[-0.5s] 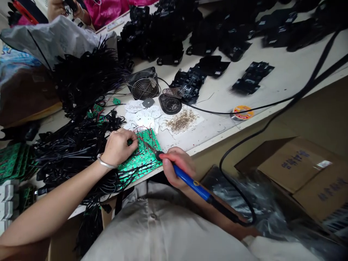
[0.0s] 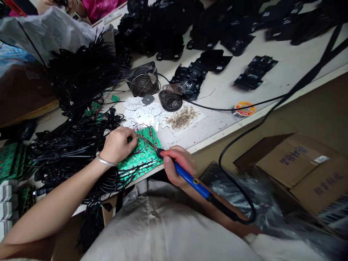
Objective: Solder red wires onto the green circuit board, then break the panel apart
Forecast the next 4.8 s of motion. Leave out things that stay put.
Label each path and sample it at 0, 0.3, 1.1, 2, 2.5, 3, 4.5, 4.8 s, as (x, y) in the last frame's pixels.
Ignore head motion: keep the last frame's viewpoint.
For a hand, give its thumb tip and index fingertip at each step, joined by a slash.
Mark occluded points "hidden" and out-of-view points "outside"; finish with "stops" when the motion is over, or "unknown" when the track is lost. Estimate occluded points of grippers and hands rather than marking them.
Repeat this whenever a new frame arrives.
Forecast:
blue soldering iron: (183, 173) (175, 170) (169, 169) (183, 173) (182, 173) (182, 173) (179, 154) (177, 158)
right hand: (165, 157)/(160, 156) (159, 156)/(154, 156) (154, 153)/(151, 154) (164, 156)/(160, 155) (163, 156)/(159, 155) (164, 156)/(160, 155) (171, 146)/(171, 140) (169, 147)/(169, 142)

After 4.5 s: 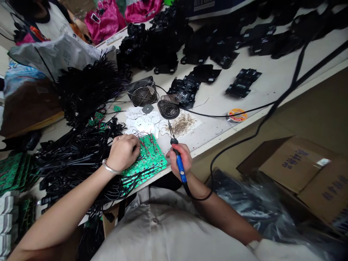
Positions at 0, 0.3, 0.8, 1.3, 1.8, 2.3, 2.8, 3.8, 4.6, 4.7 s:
blue soldering iron: (179, 159) (177, 163) (178, 164) (178, 163) (178, 163) (177, 162) (186, 171) (176, 178) (180, 180) (178, 179)
black cable with red wire ends: hidden hidden hidden hidden (104, 102) (39, 84) (97, 158) (126, 178) (128, 179) (130, 178)
left hand: (138, 146)/(139, 149) (137, 146)/(138, 149) (138, 147)/(139, 149) (87, 106)/(89, 106) (126, 109)/(125, 107) (5, 43)/(20, 63) (131, 141)/(141, 133) (155, 167)/(157, 171) (157, 173)/(157, 176) (159, 172)/(158, 174)
right hand: (171, 152)/(171, 146) (169, 153)/(168, 148) (169, 153)/(168, 149) (170, 155)/(169, 149) (171, 155)/(169, 150) (170, 155)/(168, 150) (174, 158)/(171, 153) (164, 164)/(160, 163) (164, 169)/(163, 170) (165, 166)/(163, 167)

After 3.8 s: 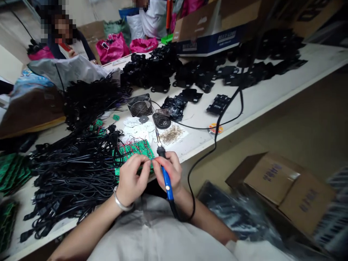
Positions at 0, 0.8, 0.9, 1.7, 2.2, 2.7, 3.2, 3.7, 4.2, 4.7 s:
blue soldering iron: (165, 173) (168, 175) (167, 175) (194, 181) (187, 179) (184, 178) (183, 179) (187, 179) (185, 178) (184, 177)
black cable with red wire ends: (124, 170) (125, 171) (127, 171) (127, 156) stops
left hand: (149, 163)/(150, 166) (150, 168)/(150, 171) (151, 168)/(151, 170) (144, 154)/(144, 157) stops
right hand: (156, 161)/(153, 161) (156, 166)/(155, 167) (157, 164)/(155, 165) (179, 167)/(177, 167) (173, 167)/(171, 168) (169, 166)/(168, 168) (169, 167)/(167, 168) (173, 167)/(171, 166) (171, 165)/(169, 166) (170, 165)/(168, 165)

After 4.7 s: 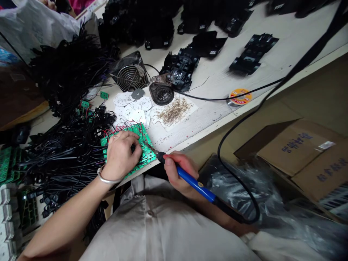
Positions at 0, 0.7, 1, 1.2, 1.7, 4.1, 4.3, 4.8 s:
blue soldering iron: (185, 175) (182, 172) (182, 172) (190, 171) (190, 171) (203, 159) (204, 160) (199, 173)
black cable with red wire ends: hidden hidden hidden hidden hidden hidden (61, 69) (67, 144)
right hand: (168, 158)/(165, 159) (164, 157)/(162, 158) (163, 156)/(162, 158) (170, 154)/(167, 155) (172, 154)/(169, 155) (191, 145)/(191, 144) (190, 146)/(189, 143) (182, 154)/(179, 151)

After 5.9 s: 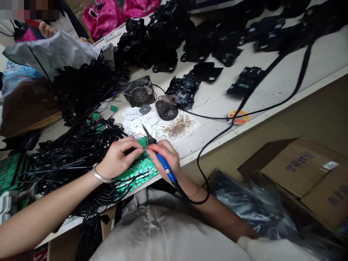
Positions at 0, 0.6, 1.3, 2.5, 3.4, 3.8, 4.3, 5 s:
blue soldering iron: (164, 162) (173, 161) (177, 173) (183, 173) (184, 176) (180, 177) (179, 177) (227, 159)
black cable with red wire ends: (120, 154) (119, 151) (123, 148) (124, 148) (124, 147) (124, 148) (123, 148) hidden
left hand: (143, 150)/(143, 152) (139, 144)/(138, 147) (140, 144)/(140, 147) (140, 144)/(140, 148) (142, 144)/(141, 147) (141, 146)/(141, 149) stops
right hand: (149, 151)/(146, 148) (161, 151)/(157, 147) (163, 159)/(159, 159) (168, 158)/(163, 158) (169, 160)/(164, 159) (163, 162)/(160, 162) (162, 162)/(158, 162) (207, 139)/(206, 135)

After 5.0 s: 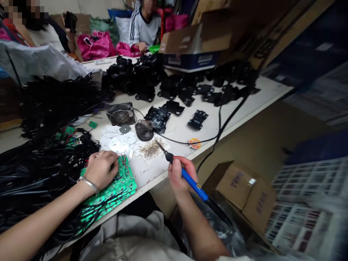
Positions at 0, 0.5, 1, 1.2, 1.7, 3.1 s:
blue soldering iron: (186, 176) (182, 133) (168, 135) (162, 135) stops
stack of green circuit board panels with black cables: (109, 187) (109, 187) (109, 187) (109, 187) (117, 184) (93, 193)
left hand: (118, 163)/(117, 168) (117, 164)/(117, 168) (117, 165)/(116, 168) (117, 165)/(116, 168) (115, 166)/(116, 166) (34, 250)/(69, 228)
right hand: (174, 159)/(174, 156) (172, 121)/(170, 128) (154, 125)/(158, 129) (153, 140)/(156, 143) (123, 173)/(123, 172) (106, 183)/(102, 181)

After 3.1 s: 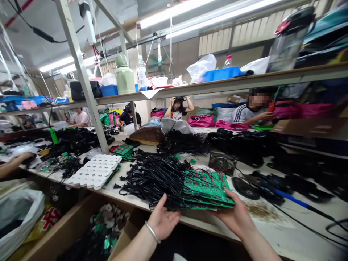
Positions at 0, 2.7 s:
stack of green circuit board panels with black cables: (206, 190) (174, 127)
left hand: (165, 193)/(175, 202) (147, 132)/(147, 132)
right hand: (223, 188)/(216, 187) (189, 123)/(180, 120)

